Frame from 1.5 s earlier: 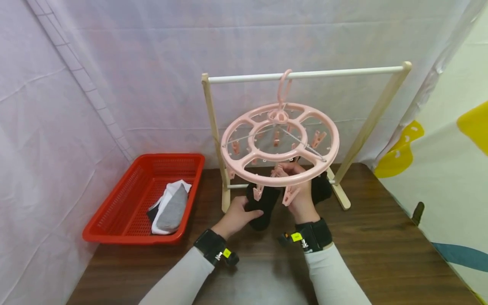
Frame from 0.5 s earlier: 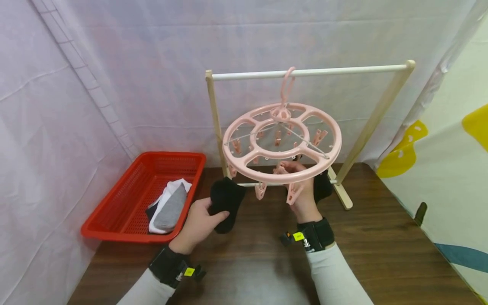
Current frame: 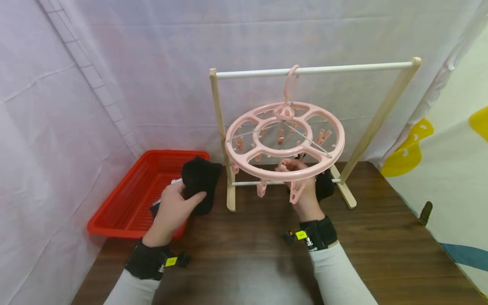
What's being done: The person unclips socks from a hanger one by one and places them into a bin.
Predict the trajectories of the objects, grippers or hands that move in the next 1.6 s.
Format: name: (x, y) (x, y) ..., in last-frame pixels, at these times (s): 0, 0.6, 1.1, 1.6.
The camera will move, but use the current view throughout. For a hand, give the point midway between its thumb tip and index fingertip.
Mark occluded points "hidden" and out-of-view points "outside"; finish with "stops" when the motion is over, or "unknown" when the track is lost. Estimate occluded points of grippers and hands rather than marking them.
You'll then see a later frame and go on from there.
black sock: (201, 183) (176, 190) (175, 200) (148, 220)
left hand: (201, 190) (172, 187) (168, 187) (191, 175)

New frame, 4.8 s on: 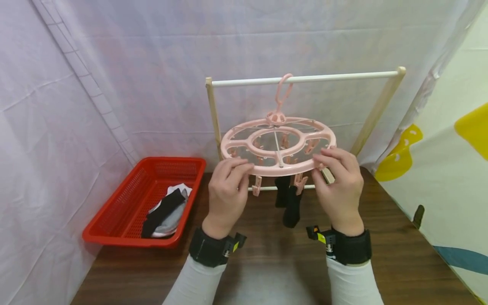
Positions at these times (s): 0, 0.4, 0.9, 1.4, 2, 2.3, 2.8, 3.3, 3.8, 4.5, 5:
black sock: (292, 207) (292, 207) (292, 207) (292, 207) (292, 207) (292, 207) (263, 200) (277, 211) (276, 219) stops
left hand: (249, 167) (248, 166) (249, 166) (247, 165) (250, 167) (248, 180) (263, 189) (279, 207) (277, 216) stops
right hand: (311, 161) (308, 162) (303, 163) (310, 162) (300, 164) (300, 164) (301, 165) (302, 166) (293, 179) (277, 192) (275, 190)

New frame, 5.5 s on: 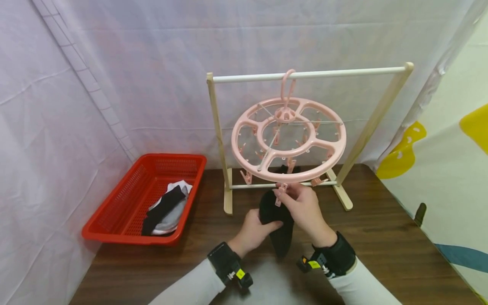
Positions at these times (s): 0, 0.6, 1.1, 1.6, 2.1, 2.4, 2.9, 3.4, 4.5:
black sock: (277, 220) (276, 224) (254, 228) (210, 194) (163, 184) (167, 189) (173, 188) (179, 204) (179, 204)
black sock: (282, 171) (282, 171) (282, 171) (282, 171) (282, 171) (282, 171) (282, 171) (282, 171) (288, 185)
left hand: (280, 217) (277, 221) (256, 223) (213, 197) (164, 182) (164, 187) (170, 186) (178, 180) (281, 182)
right hand: (274, 189) (275, 187) (275, 186) (274, 187) (275, 187) (275, 187) (279, 184) (280, 183) (289, 183)

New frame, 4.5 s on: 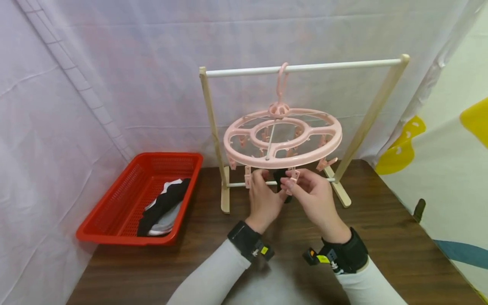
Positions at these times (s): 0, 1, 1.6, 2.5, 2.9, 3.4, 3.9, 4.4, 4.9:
pink round clip hanger: (282, 137) (281, 140) (281, 141) (282, 147) (281, 148) (284, 148) stops
black sock: (281, 183) (292, 197) (291, 204) (293, 208) (293, 208) (298, 218) (280, 229) (264, 235) (261, 234)
left hand: (277, 179) (288, 188) (289, 194) (292, 196) (294, 189) (295, 211) (281, 222) (264, 227) (261, 227)
right hand: (285, 180) (298, 172) (291, 166) (288, 171) (289, 170) (293, 170) (292, 169) (295, 167) (297, 168)

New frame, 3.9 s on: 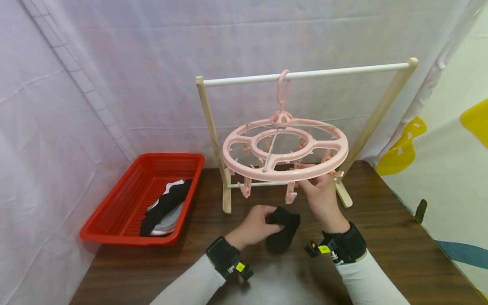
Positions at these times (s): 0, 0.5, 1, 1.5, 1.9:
black sock: (282, 229) (266, 233) (264, 233) (256, 224) (238, 208)
left hand: (282, 223) (265, 227) (263, 227) (254, 217) (236, 202)

